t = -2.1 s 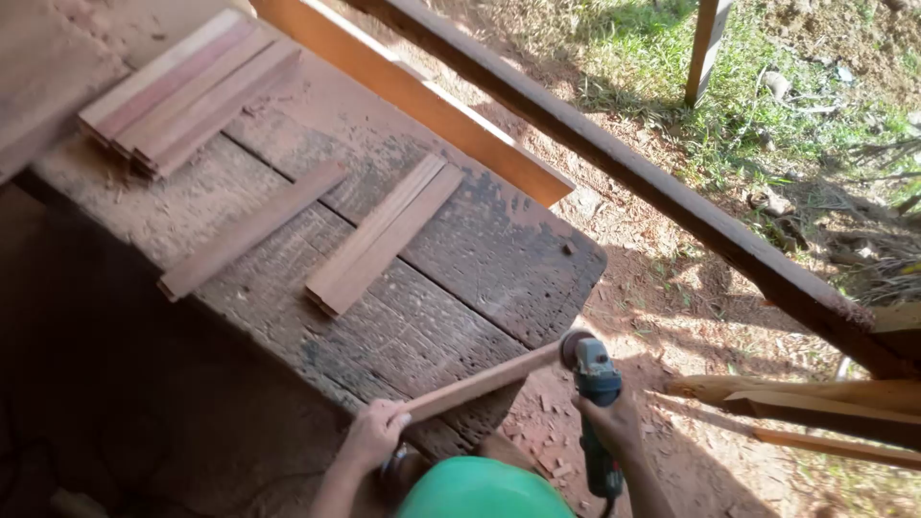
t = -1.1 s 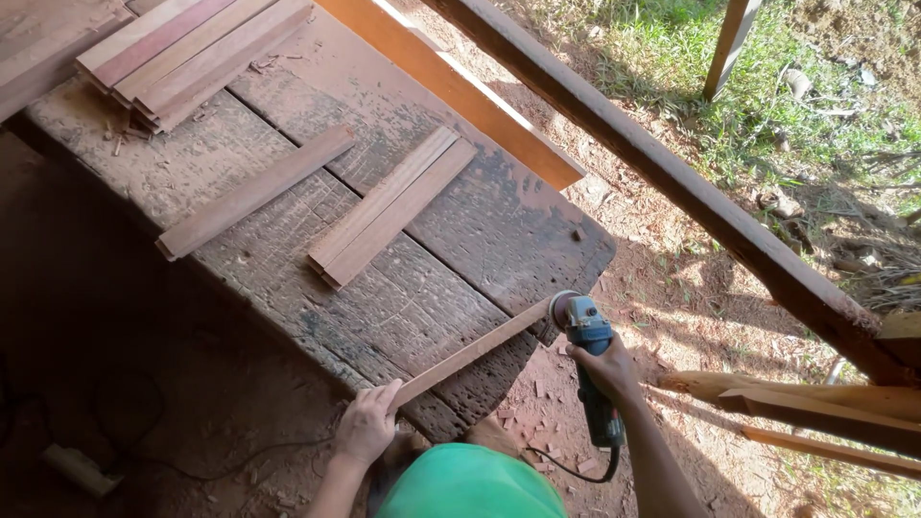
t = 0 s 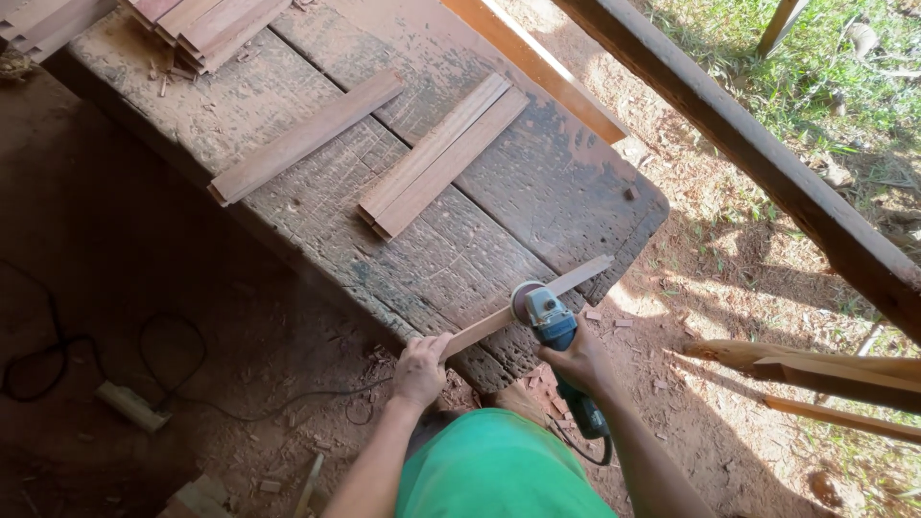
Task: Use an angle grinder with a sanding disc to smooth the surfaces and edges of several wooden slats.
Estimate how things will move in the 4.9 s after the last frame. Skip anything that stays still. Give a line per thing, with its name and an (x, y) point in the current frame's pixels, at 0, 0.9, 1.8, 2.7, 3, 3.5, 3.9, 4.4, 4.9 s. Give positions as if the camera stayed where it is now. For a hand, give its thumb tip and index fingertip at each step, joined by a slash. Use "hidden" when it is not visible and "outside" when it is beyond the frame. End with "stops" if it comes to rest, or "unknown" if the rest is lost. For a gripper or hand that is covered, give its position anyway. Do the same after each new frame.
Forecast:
blue angle grinder: (564, 354) (598, 341) (668, 312) (621, 328) (665, 312) (636, 327) (581, 340) (543, 356) (651, 315)
wooden slat: (515, 311) (516, 310) (526, 304) (524, 304) (526, 303) (540, 298) (531, 297) stops
left hand: (442, 359)/(450, 337) (433, 367)/(438, 343) (440, 360)/(443, 338) (441, 362)/(442, 339) (441, 362)/(443, 339) (458, 348)/(457, 329) (461, 341)/(454, 328) (451, 342)/(454, 328) (454, 348)/(449, 328)
right hand: (526, 352)/(552, 322) (571, 339)/(587, 313) (650, 294)/(673, 290) (599, 322)/(615, 296) (641, 296)/(661, 285) (610, 314)/(632, 296) (536, 335)/(565, 315) (504, 361)/(528, 324) (616, 299)/(640, 298)

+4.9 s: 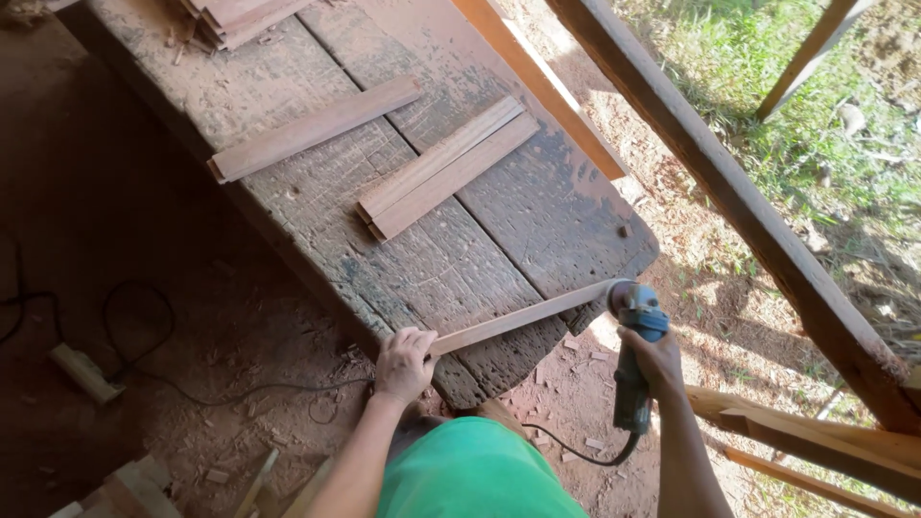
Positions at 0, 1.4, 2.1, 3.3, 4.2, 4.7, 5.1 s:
blue angle grinder: (638, 350) (484, 382) (549, 370) (603, 397) (601, 329) (568, 339) (529, 354)
wooden slat: (521, 317) (513, 309) (520, 308) (513, 302) (493, 306) stops
left hand: (439, 356)/(438, 335) (437, 350)/(430, 333) (439, 348)/(432, 331) (453, 350)/(439, 323) (401, 357)/(406, 335) (416, 351)/(417, 333) (416, 350)/(419, 333)
right hand: (605, 329)/(629, 332) (448, 389)/(479, 353) (508, 363)/(539, 350) (582, 379)/(608, 369) (577, 317)/(596, 302) (527, 330)/(559, 318) (491, 353)/(521, 331)

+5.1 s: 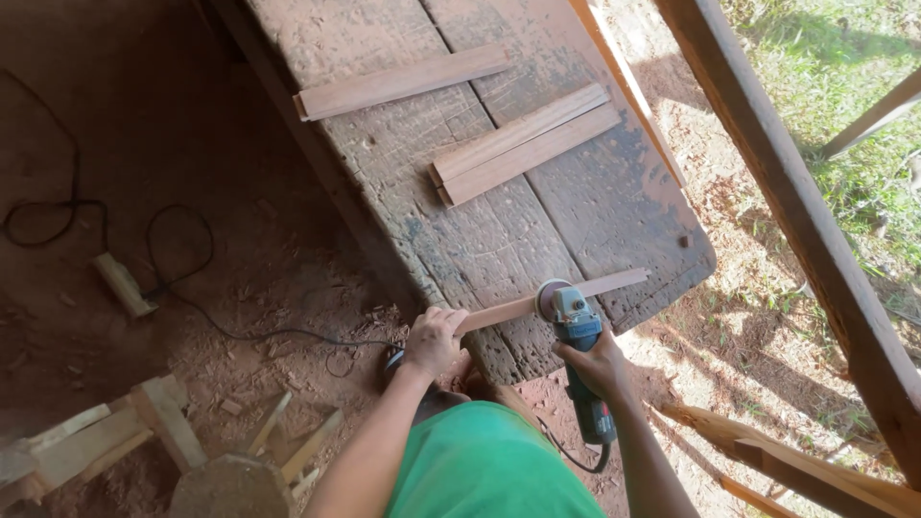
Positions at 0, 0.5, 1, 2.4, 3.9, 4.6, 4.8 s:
blue angle grinder: (581, 355) (525, 370) (581, 357) (539, 360) (669, 387) (661, 357) (662, 363)
left hand: (463, 331)/(468, 315) (457, 332)/(460, 313) (453, 336)/(444, 320) (454, 329)/(448, 313) (467, 338)/(458, 319) (452, 343)/(452, 314) (447, 338)/(459, 324)
right hand: (545, 347)/(574, 331) (486, 375)/(513, 337) (538, 345)/(571, 339) (500, 361)/(528, 326) (657, 364)/(668, 364) (642, 340)/(662, 333) (648, 345)/(664, 340)

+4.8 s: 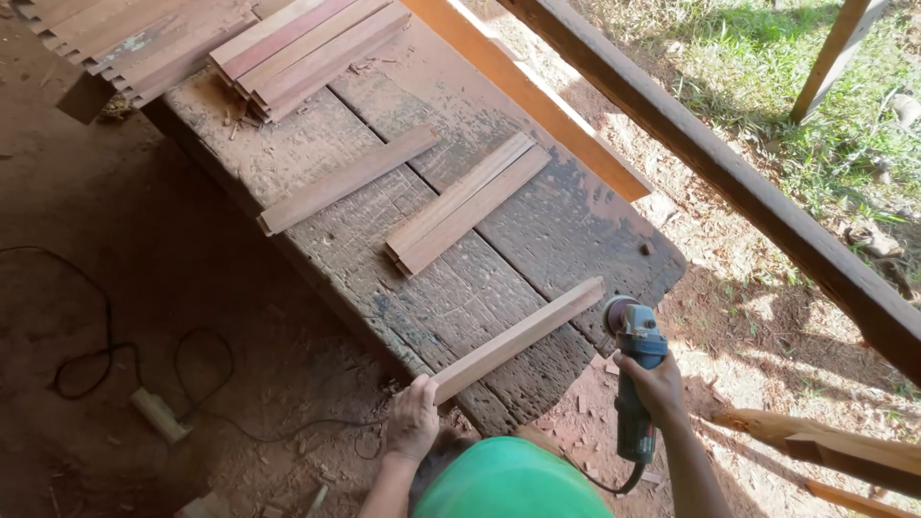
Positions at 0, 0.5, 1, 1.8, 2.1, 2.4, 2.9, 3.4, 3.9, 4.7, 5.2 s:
blue angle grinder: (638, 374) (650, 396) (633, 368) (566, 380) (541, 390) (520, 397) (490, 402) (479, 409) (552, 388) (495, 396) (582, 382)
wooden slat: (517, 340) (536, 363) (520, 345) (520, 342) (521, 339) (519, 341) (517, 337) (518, 341) (517, 342) (518, 339) (531, 341)
left hand: (428, 399)/(434, 383) (469, 430)/(465, 425) (443, 388)/(428, 353) (437, 387)/(431, 359) (434, 389)/(427, 361) (433, 390)/(427, 362) (439, 387)/(429, 358) (441, 384)/(431, 358) (434, 385)/(428, 358) (437, 386)/(424, 357) (448, 377)/(431, 360)
right hand: (617, 360)/(636, 350) (630, 376)/(652, 371) (609, 353)/(630, 342) (532, 376)/(561, 361) (502, 387)/(535, 366) (481, 395)/(515, 371) (453, 407)/(484, 375) (445, 418)/(474, 380) (514, 374)/(544, 365) (461, 398)/(489, 369) (558, 379)/(575, 352)

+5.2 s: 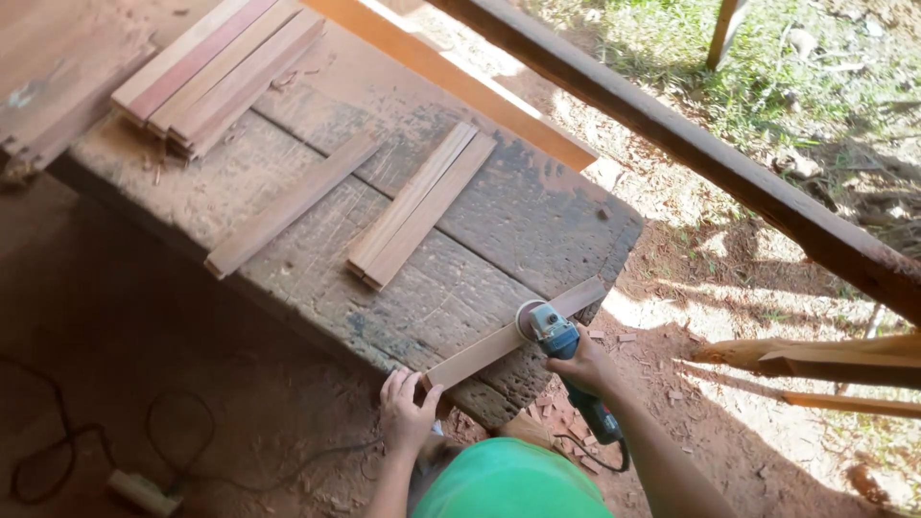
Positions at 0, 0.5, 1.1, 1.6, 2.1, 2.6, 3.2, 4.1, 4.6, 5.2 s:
blue angle grinder: (571, 366) (616, 351) (654, 341) (634, 338) (609, 346) (598, 343) (619, 331) (617, 334) (601, 343) (646, 333)
left hand: (438, 389)/(418, 376) (448, 391)/(426, 379) (445, 394)/(425, 382) (460, 387)/(451, 356) (460, 385)/(452, 354) (451, 388)/(444, 357) (445, 389)/(437, 361) (447, 390)/(439, 360) (449, 389)/(443, 360) (450, 396)/(433, 371)
right hand: (547, 368)/(559, 337) (592, 347)/(605, 327) (629, 329)/(649, 319) (609, 328)/(627, 306) (585, 346)/(597, 318) (582, 343)/(595, 315) (603, 324)/(618, 306) (597, 326)/(614, 309) (581, 345)/(594, 317) (625, 319)/(638, 310)

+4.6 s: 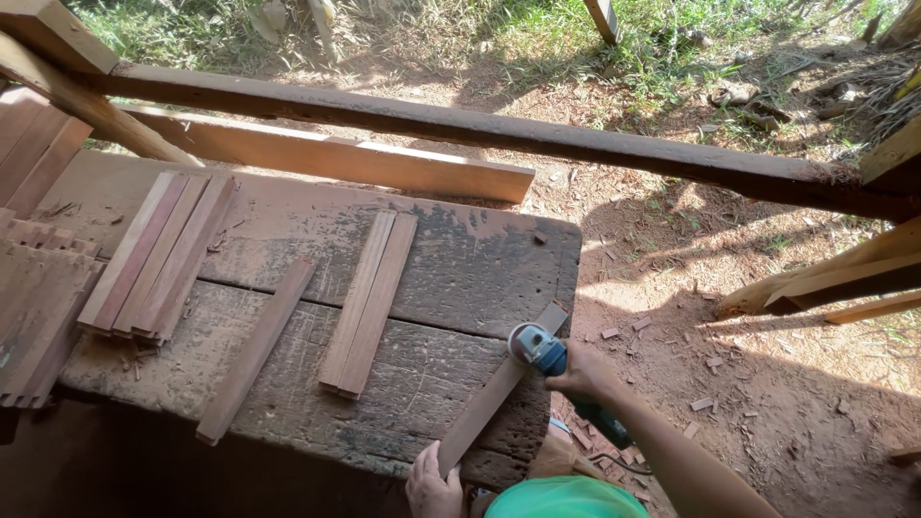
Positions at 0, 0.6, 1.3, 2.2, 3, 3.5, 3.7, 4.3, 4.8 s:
blue angle grinder: (566, 377) (605, 350) (570, 381) (592, 360) (580, 366) (522, 425) (496, 452) (473, 482) (547, 402)
wooden slat: (498, 387) (508, 386) (502, 390) (496, 396) (490, 398) stops
left hand: (453, 473)/(437, 446) (455, 482)/(430, 462) (453, 485)/(428, 463) (447, 485)/(423, 465) (442, 489)/(421, 467) stops
right hand: (545, 389)/(553, 352) (577, 345)/(591, 328) (546, 387)/(552, 360) (565, 368)/(574, 337) (543, 377)/(568, 351) (490, 445)/(507, 406) (470, 477)/(484, 426) (445, 511)/(454, 452) (515, 414)/(531, 385)

